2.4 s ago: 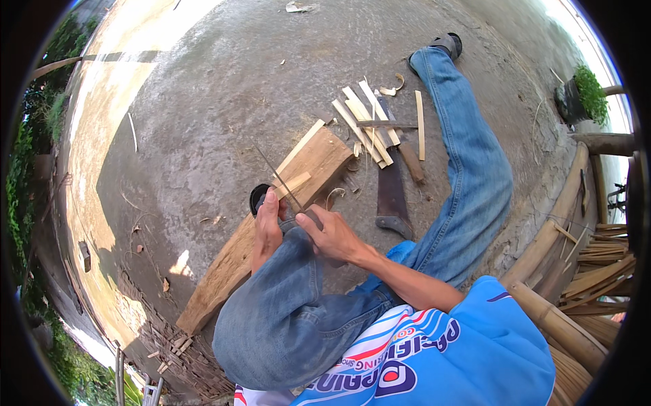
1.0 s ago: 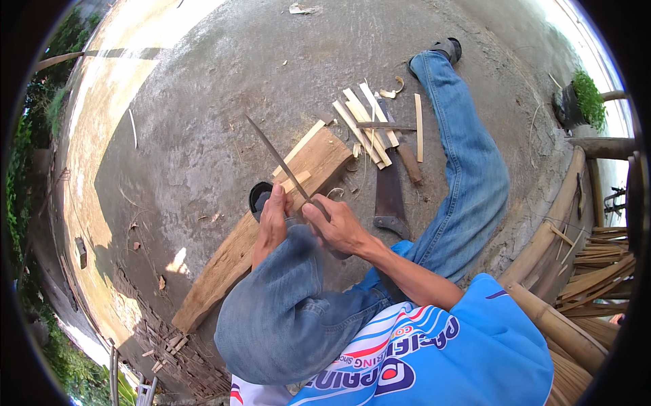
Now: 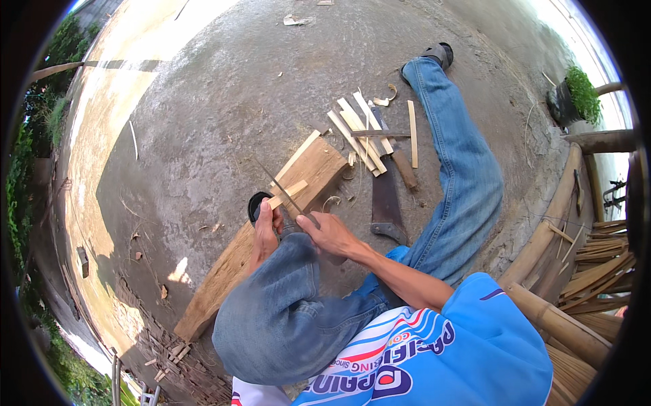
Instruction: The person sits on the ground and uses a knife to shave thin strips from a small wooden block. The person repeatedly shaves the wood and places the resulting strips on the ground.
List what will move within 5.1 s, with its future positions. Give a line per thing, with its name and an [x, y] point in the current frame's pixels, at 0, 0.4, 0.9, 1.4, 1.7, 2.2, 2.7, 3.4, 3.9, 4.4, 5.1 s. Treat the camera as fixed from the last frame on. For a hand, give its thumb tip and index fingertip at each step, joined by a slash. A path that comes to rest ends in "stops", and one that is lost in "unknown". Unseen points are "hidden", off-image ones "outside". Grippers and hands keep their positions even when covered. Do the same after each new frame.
knife with black handle: [290, 199] [285, 209] [303, 196] [305, 203] [317, 198] [316, 198] [322, 200] [284, 215] [299, 204] [292, 215] [307, 200]
pale flat wooden strip: [287, 194] [287, 194] [286, 193] [287, 190] [288, 190] [286, 194] [282, 195] [268, 186] stops
left hand: [265, 202]/[283, 215] [263, 200]/[282, 210] [260, 197]/[279, 211] [261, 195]/[278, 210] [261, 195]/[278, 210] [262, 201]/[279, 217] [257, 200]/[269, 214] [240, 193]/[255, 210] [245, 189]/[257, 203] stops
right hand: [297, 216]/[309, 226] [297, 222]/[311, 227] [309, 218]/[318, 227] [313, 220]/[321, 222] [323, 218]/[333, 226] [326, 221]/[337, 225] [329, 219]/[340, 224] [299, 233]/[313, 232] [307, 225]/[321, 229] [309, 231]/[321, 231] [315, 220]/[329, 224]

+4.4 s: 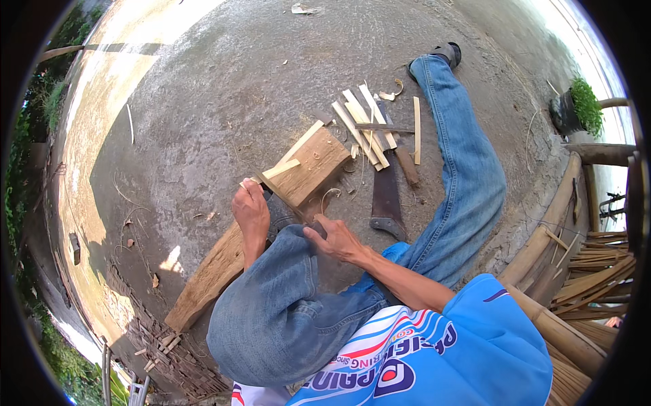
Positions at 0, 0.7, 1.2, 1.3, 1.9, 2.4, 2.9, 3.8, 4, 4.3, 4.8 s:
knife with black handle: [291, 207] [307, 192] [310, 190] [309, 189] [315, 165] [278, 155] [311, 186] [302, 193] [298, 198] [295, 199] [301, 196]
pale flat wooden strip: [273, 173] [268, 174] [270, 173] [270, 171] [295, 170] [287, 179] [269, 179] [272, 181] [272, 183] stops
left hand: [246, 177]/[258, 193] [244, 179]/[257, 195] [247, 178]/[259, 193] [248, 177]/[259, 192] [260, 198]/[279, 200] [265, 151]/[257, 141] [242, 176]/[245, 185] [246, 188]/[261, 203] [247, 188]/[260, 203] [247, 193]/[259, 207] [244, 194]/[258, 210]
right hand: [308, 224]/[319, 225] [314, 213]/[327, 218] [316, 210]/[330, 215] [317, 211]/[331, 215] [304, 176]/[302, 188] [294, 185]/[296, 170] [309, 203]/[320, 216] [302, 203]/[311, 217] [299, 212]/[310, 223] stops

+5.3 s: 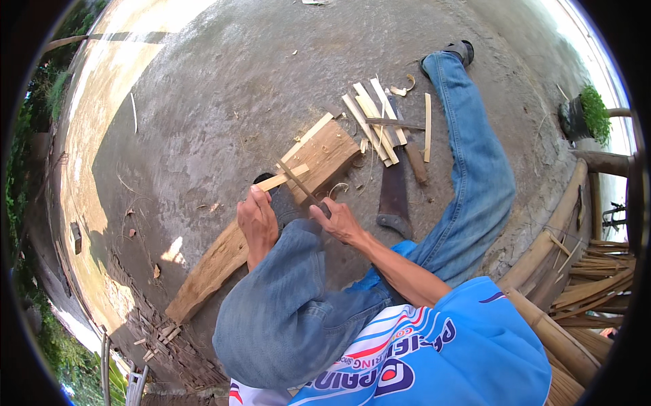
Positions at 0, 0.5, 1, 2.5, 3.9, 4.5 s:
knife with black handle: [305, 191] [310, 190] [313, 188] [304, 180] [291, 176] [320, 140]
pale flat wooden strip: [280, 179] [279, 180] [271, 166] [291, 147] [310, 144] [310, 156]
left hand: [254, 189]/[268, 205] [253, 186]/[264, 203] [246, 162]/[256, 179] [298, 187]/[304, 183] [302, 188]/[308, 190] [296, 197]/[304, 200]
right hand: [315, 205]/[325, 210] [320, 206]/[331, 212] [321, 205]/[333, 212] [328, 196]/[337, 189] [325, 184]/[333, 178] [345, 164]/[352, 160]

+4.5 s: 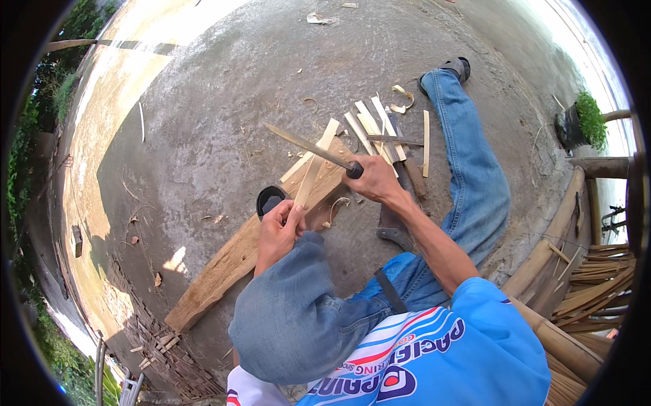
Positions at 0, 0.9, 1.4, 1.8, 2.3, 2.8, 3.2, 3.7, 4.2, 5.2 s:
knife with black handle: [323, 153] [337, 181] [337, 181] [337, 181] [334, 179] [338, 181] [347, 167] [366, 161] [344, 159] [311, 196]
pale flat wooden strip: [314, 167] [325, 183] [335, 181] [331, 185] [252, 120] [271, 128] stops
pale flat wooden strip: [302, 161] [302, 161] [302, 161] [302, 161] [302, 161] [302, 161] [304, 155] [293, 128] [298, 169] [282, 173]
left hand: [300, 207]/[307, 210] [295, 207]/[293, 191] [314, 216]/[312, 212] [317, 216]/[317, 220] [258, 145]/[259, 148] [276, 159]/[266, 157] [296, 174]/[289, 172] [298, 156]/[296, 156] [274, 151]/[278, 145] [264, 181]/[264, 173]
right hand: [347, 177]/[353, 173] [352, 175]/[351, 178] [340, 177]/[338, 174] [336, 176]/[334, 172] [351, 191]/[358, 180] [348, 209]/[362, 195] [352, 195]/[365, 194] [346, 185]/[353, 187] [335, 193]/[342, 186] [309, 211]/[317, 218]

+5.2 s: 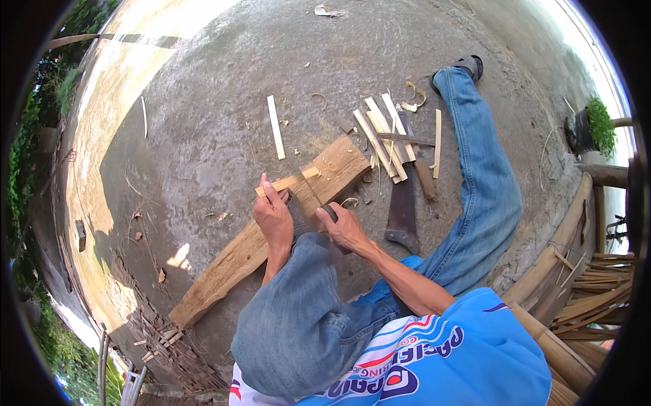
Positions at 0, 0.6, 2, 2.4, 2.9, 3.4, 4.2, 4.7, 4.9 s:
knife with black handle: [316, 198] [316, 197] [306, 203] [332, 193] [331, 194] [335, 193] [320, 201] [308, 214] [324, 203]
pale flat wooden strip: [287, 182] [283, 182] [298, 186] [295, 188] [292, 189] [289, 173] [302, 198] stops
left hand: [269, 183]/[268, 174] [266, 180]/[269, 171] [280, 183]/[290, 192] [279, 184]/[290, 188] [278, 182]/[289, 185] [292, 172]/[294, 170] [282, 205]/[286, 207] stops
right hand: [315, 213]/[323, 219] [326, 211]/[335, 215] [317, 218]/[324, 222] [329, 212]/[340, 221] [331, 213]/[339, 220] [335, 213]/[340, 224] [327, 222]/[335, 223] [324, 230]/[332, 227] [333, 222]/[343, 223]

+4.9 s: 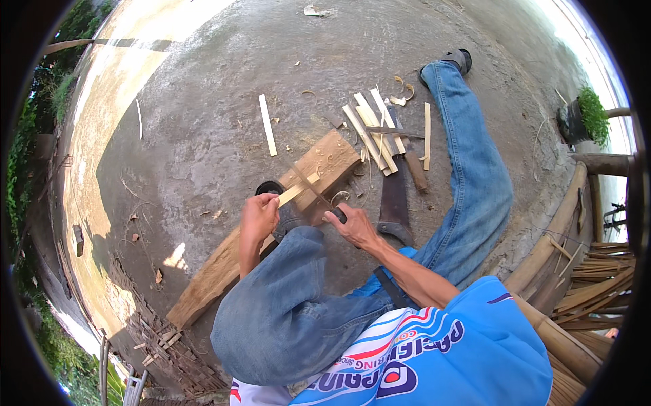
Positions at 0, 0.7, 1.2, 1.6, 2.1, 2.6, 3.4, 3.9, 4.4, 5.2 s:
knife with black handle: [318, 196] [334, 183] [303, 205] [315, 193] [315, 199] [325, 191] [318, 190] [325, 186] [335, 180] [336, 182]
pale flat wooden strip: [294, 191] [290, 188] [284, 188] [281, 188] [282, 187] [279, 187] [278, 186] [278, 180] [274, 169] [261, 147]
left hand: [278, 198]/[282, 199] [276, 202]/[271, 192] [271, 195]/[259, 182] [270, 194]/[258, 184] [268, 194]/[258, 183] [270, 194]/[261, 180] [268, 194]/[264, 184] [257, 190]/[258, 185] [279, 193]/[277, 184] [267, 157]/[276, 165]
right hand: [327, 215]/[338, 216] [338, 201]/[343, 211] [313, 220]/[321, 221] [321, 216]/[329, 217] [327, 212]/[340, 215] [332, 210]/[342, 215] [328, 211]/[339, 212] [334, 208]/[347, 210] [343, 196]/[339, 206] [342, 198]/[343, 211]

